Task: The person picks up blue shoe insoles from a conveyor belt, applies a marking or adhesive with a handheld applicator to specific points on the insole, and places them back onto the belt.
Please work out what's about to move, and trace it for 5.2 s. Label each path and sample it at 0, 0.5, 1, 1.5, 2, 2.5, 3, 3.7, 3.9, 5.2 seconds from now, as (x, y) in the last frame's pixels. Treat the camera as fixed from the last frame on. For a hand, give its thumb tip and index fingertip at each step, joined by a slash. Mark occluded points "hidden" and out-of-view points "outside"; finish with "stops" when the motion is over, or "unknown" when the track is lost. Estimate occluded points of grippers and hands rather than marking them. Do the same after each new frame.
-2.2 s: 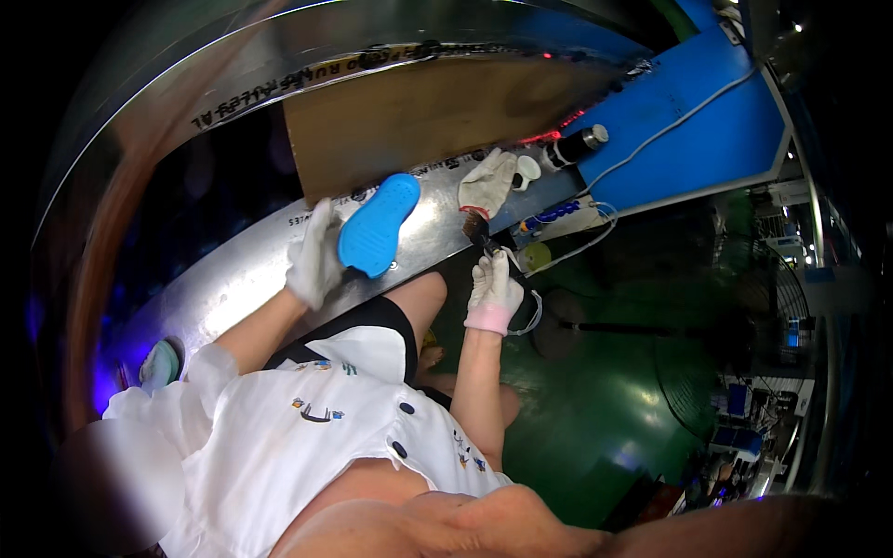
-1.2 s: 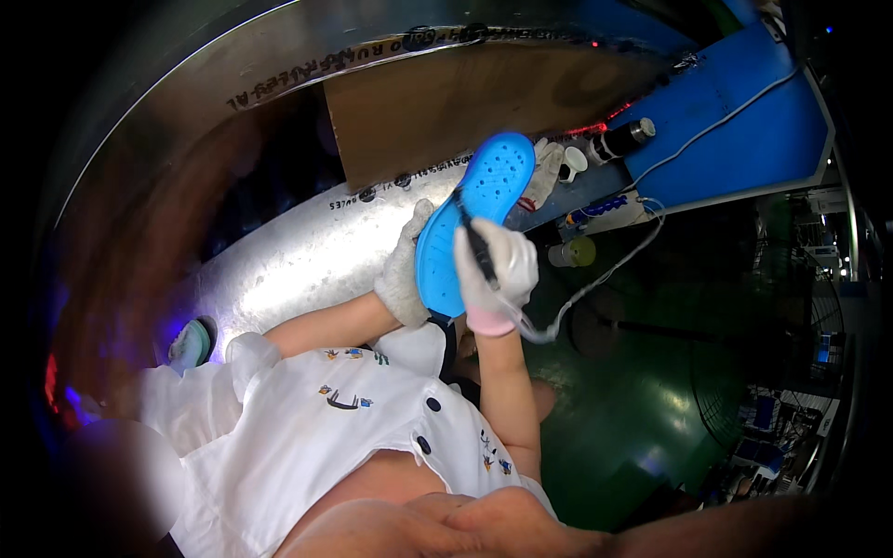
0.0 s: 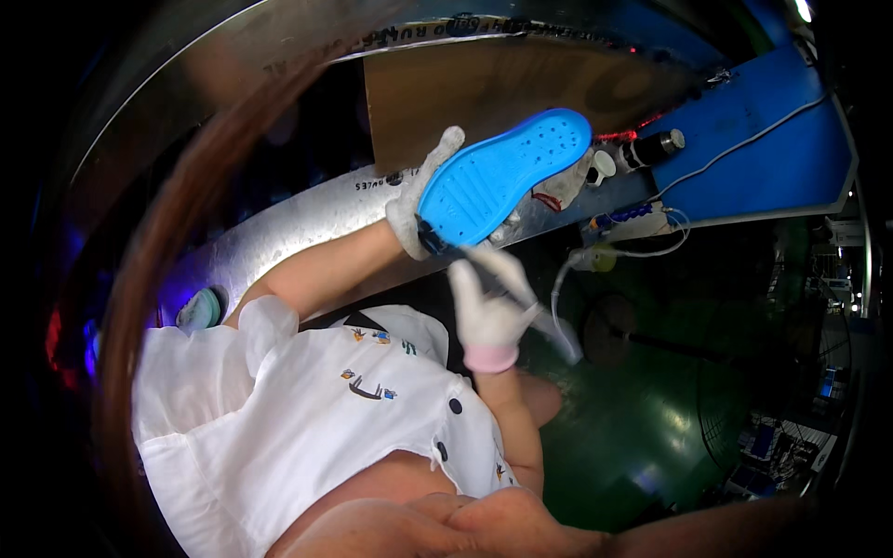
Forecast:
black brush applicator with hose: (477, 269) (469, 283) (498, 272) (523, 285) (563, 289) (571, 269) (560, 274) (562, 247) (521, 213) hidden
blue shoe sole: (502, 174) (519, 217) (523, 206) (521, 188) (500, 150) outside stops
left hand: (455, 127)/(520, 169) (480, 177)/(531, 168) (471, 214)/(534, 157) (504, 147)/(543, 127) (467, 88)/(513, 132) outside outside unknown
right hand: (469, 258)/(480, 245) (466, 276)/(467, 260) (496, 278)/(501, 261) (524, 283)/(527, 265) (537, 271)/(554, 255) (551, 274)/(575, 257) (547, 279)/(564, 257) (546, 243)/(557, 231) (514, 228)/(526, 216) (469, 193)/(480, 180)

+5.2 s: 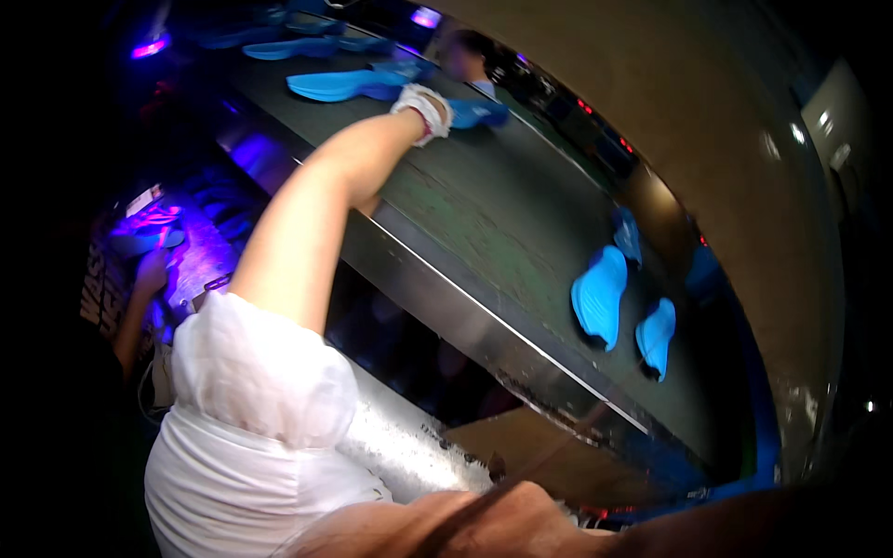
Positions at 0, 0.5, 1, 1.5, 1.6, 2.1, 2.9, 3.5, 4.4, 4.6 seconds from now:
black brush applicator with hose: hidden (506, 529) outside outside outside (481, 549) (521, 542) (490, 542) (469, 541) (485, 543)
blue shoe sole: (467, 113) (441, 105) (547, 273) (472, 492) (467, 494) (470, 493) (505, 507) (518, 497) (511, 526) (515, 525)
left hand: (432, 126)/(435, 113) (436, 124)/(428, 118) (496, 298)/(514, 277) (420, 509)/(431, 501) (431, 492)/(439, 481) (462, 468)/(476, 510) (484, 480)/(503, 506) (506, 468)/(521, 506) (493, 501)/(533, 497) (504, 502)/(544, 503)
right hand: (494, 491)/(505, 490) (498, 524)/(509, 523) outside/(511, 557) outside outside (489, 548)/(487, 547) (506, 535)/(515, 536) (481, 536)/(491, 538) (467, 540)/(483, 535) (478, 545)/(492, 541)

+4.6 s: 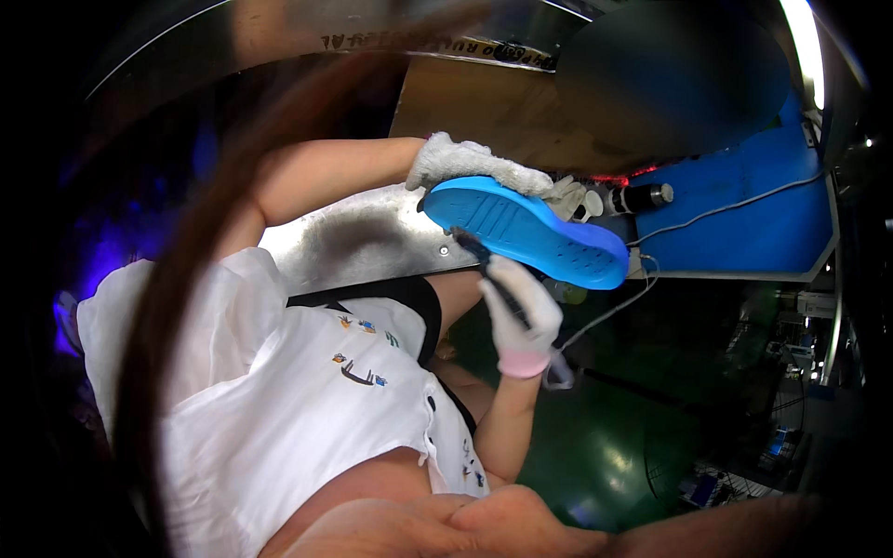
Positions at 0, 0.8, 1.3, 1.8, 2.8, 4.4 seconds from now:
black brush applicator with hose: (493, 275) (519, 315) (553, 308) (549, 282) (530, 265) (518, 233)
blue shoe sole: (525, 232) (519, 209) (512, 171) outside outside hidden
left hand: (489, 208)/(540, 187) (498, 174)/(520, 168) (466, 109)/(508, 154) unknown
right hand: (486, 282)/(498, 268) (509, 299)/(520, 280) (535, 299)/(554, 287) (535, 284)/(554, 266) (523, 265)/(532, 252) (497, 229)/(506, 229)

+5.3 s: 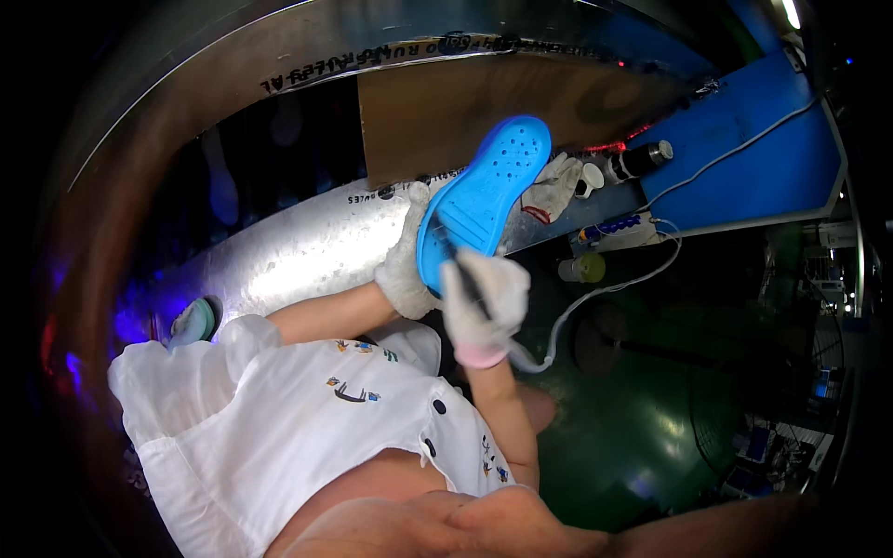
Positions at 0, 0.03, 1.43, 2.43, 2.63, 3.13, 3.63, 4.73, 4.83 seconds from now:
black brush applicator with hose: (463, 272) (445, 280) (461, 287) (508, 285) (542, 298) (511, 259) (487, 222) (529, 256) (541, 267)
blue shoe sole: (483, 204) (480, 202) (497, 220) (484, 170) (481, 155) outside stops
blue shoe sole: hidden hidden hidden hidden hidden hidden hidden (75, 150) (151, 102)
left hand: (409, 190)/(477, 199) (409, 188)/(474, 198) (470, 189)/(505, 158) (470, 83)/(496, 148) (434, 85)/(479, 128) outside unknown
right hand: (458, 262)/(471, 250) (441, 271)/(451, 259) (455, 291)/(451, 274) (501, 280)/(502, 263) (505, 278)/(517, 262) (500, 265)/(515, 252) (476, 233)/(486, 213) (522, 257)/(529, 240) (531, 262)/(542, 249)

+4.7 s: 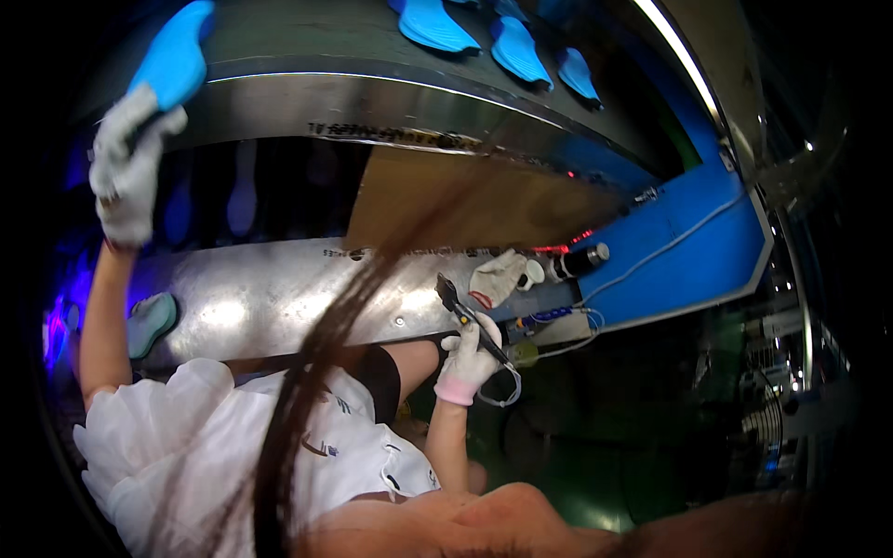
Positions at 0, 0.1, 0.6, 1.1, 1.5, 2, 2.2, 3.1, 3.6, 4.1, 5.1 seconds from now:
black brush applicator with hose: (474, 325) (482, 337) (482, 336) (449, 332) (440, 311) (399, 335) (425, 323) (411, 342) (440, 331) (466, 332) (472, 327)
blue shoe sole: (173, 60) (261, 82) (391, 288) (391, 283) (423, 277) (435, 279) (437, 276) (454, 300) (459, 291) (458, 269) outside
left hand: (159, 134)/(160, 105) (230, 192)/(238, 170) (352, 328)/(359, 317) (360, 257)/(402, 291) (387, 244)/(427, 264) (383, 253)/(431, 270) (384, 242)/(437, 268) (417, 275)/(456, 255) (407, 294)/(471, 235) (435, 244)/(483, 203) (405, 59)/(407, 86)
right hand: (469, 324)/(476, 312) (475, 331)/(485, 322) (482, 330)/(487, 326) (446, 328)/(448, 326) (426, 304)/(437, 299) (391, 326)/(402, 312) (420, 318)/(433, 311) (407, 340)/(408, 327) (436, 337)/(444, 326) (457, 339)/(465, 322) (456, 331)/(472, 317)

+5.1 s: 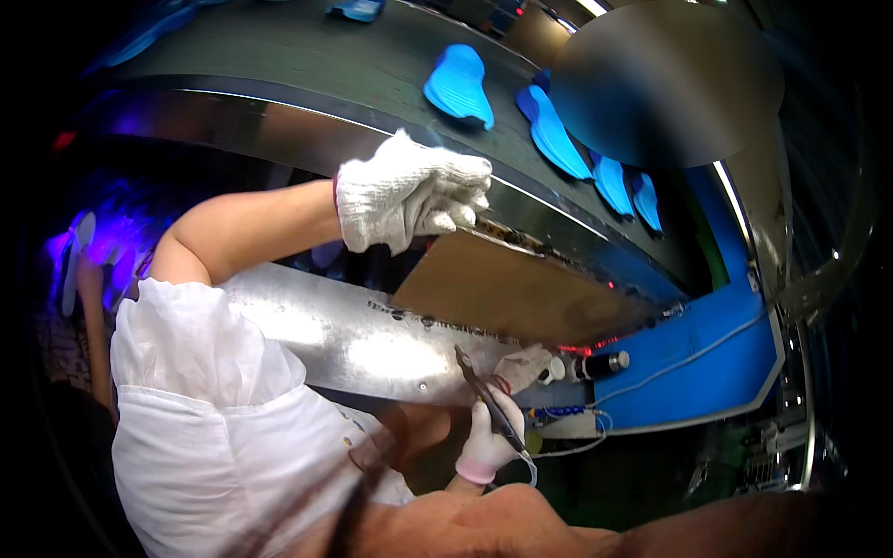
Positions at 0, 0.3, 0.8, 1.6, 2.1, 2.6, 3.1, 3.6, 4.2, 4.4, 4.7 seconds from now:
black brush applicator with hose: (490, 403) (483, 379) (463, 355) (529, 417) (505, 416) (457, 382) (500, 393) (462, 404) (458, 393) (450, 403) (458, 414)
blue shoe sole: (357, 8) (368, 8) (377, 7) (514, 331) (447, 347) (459, 355) (479, 358) (485, 340) (484, 371) stops
left hand: (483, 161)/(480, 182) (383, 2)/outside (352, 26)/(351, 14) (434, 405)/(438, 397) (430, 307)/(447, 341) (445, 333)/(467, 348) (455, 334)/(483, 354) (463, 306)/(498, 340) (471, 333)/(485, 352) (457, 359)/(504, 346) (456, 368)/(505, 350)
right hand: (475, 403)/(492, 394) (466, 374)/(481, 364) (451, 354)/(464, 345) (524, 436)/(532, 431) (508, 414)/(509, 409) (450, 379)/(462, 376) (488, 387)/(499, 387) (446, 393)/(464, 389) (437, 401)/(450, 389) (431, 405)/(443, 393) (443, 410)/(457, 399)

